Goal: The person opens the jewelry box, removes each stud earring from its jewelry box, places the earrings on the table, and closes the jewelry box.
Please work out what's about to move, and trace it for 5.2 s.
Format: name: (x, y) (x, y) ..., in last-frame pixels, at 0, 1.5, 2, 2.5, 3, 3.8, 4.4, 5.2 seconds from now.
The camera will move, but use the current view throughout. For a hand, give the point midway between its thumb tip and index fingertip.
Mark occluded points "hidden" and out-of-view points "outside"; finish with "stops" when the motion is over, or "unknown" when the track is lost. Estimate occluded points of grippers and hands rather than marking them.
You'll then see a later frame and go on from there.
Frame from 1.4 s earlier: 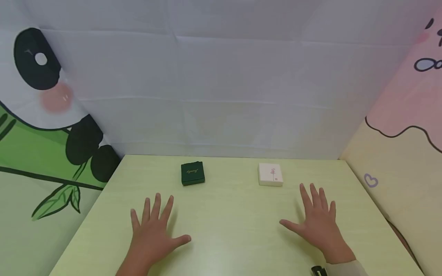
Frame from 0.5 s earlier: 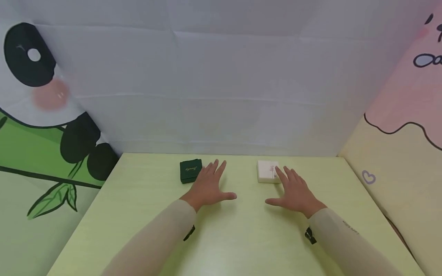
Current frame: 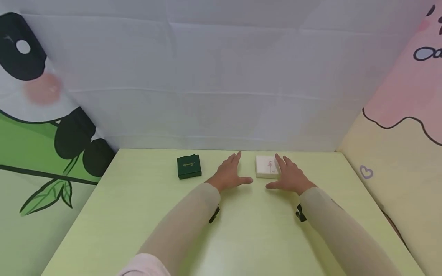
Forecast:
white box lid with pink flower print: (267, 166) (261, 165) (254, 169) (245, 173) (234, 182) (227, 192) (227, 195) (229, 199)
left hand: (239, 165) (250, 169) (242, 173) (231, 175) (219, 186) (211, 197) (212, 197) (215, 199)
right hand: (265, 170) (258, 168) (251, 170) (241, 173) (230, 184) (222, 193) (222, 196) (221, 199)

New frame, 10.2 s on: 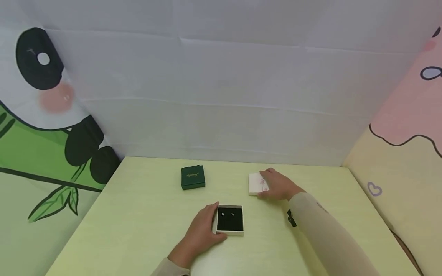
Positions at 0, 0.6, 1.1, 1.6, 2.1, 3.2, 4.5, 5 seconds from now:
right hand: (252, 183) (253, 183) (253, 179) (248, 185) (238, 200) (227, 212) stops

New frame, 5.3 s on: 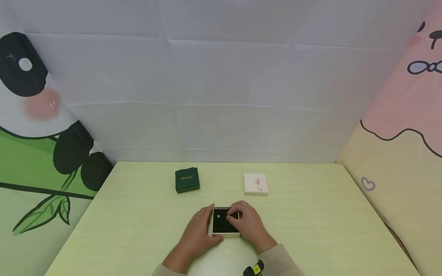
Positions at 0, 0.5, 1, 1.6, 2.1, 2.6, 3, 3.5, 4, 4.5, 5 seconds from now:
small silver stud earring: (228, 215) (228, 215) (228, 216) (231, 212) (240, 208) (256, 199) (257, 198) (258, 198) (258, 204) hidden hidden
right hand: (221, 215) (221, 215) (223, 217) (225, 214) (234, 208) (250, 199) (252, 198) (252, 200) (251, 204) (253, 202) (243, 201)

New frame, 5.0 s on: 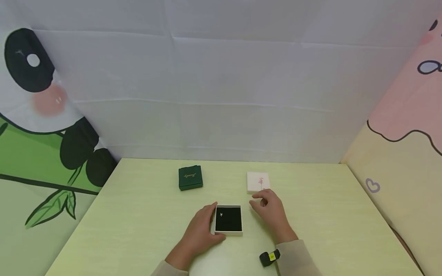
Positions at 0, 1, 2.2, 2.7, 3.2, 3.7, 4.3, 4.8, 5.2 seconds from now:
small silver stud earring: (221, 215) (221, 215) (221, 215) (220, 216) (223, 217) (226, 213) (244, 202) (255, 197) (256, 198)
right hand: (245, 199) (220, 211) (214, 215) (215, 216) (218, 216) (221, 213) (238, 203) (250, 198) (251, 198)

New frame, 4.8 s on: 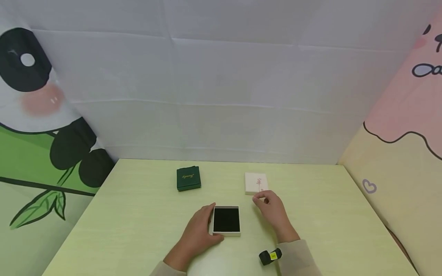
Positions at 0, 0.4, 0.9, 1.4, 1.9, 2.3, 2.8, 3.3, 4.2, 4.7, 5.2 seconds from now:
right hand: (248, 199) (249, 199) (249, 204) (249, 205) (249, 202) (249, 202) (252, 197) (259, 183) (250, 177) (246, 180) (244, 182)

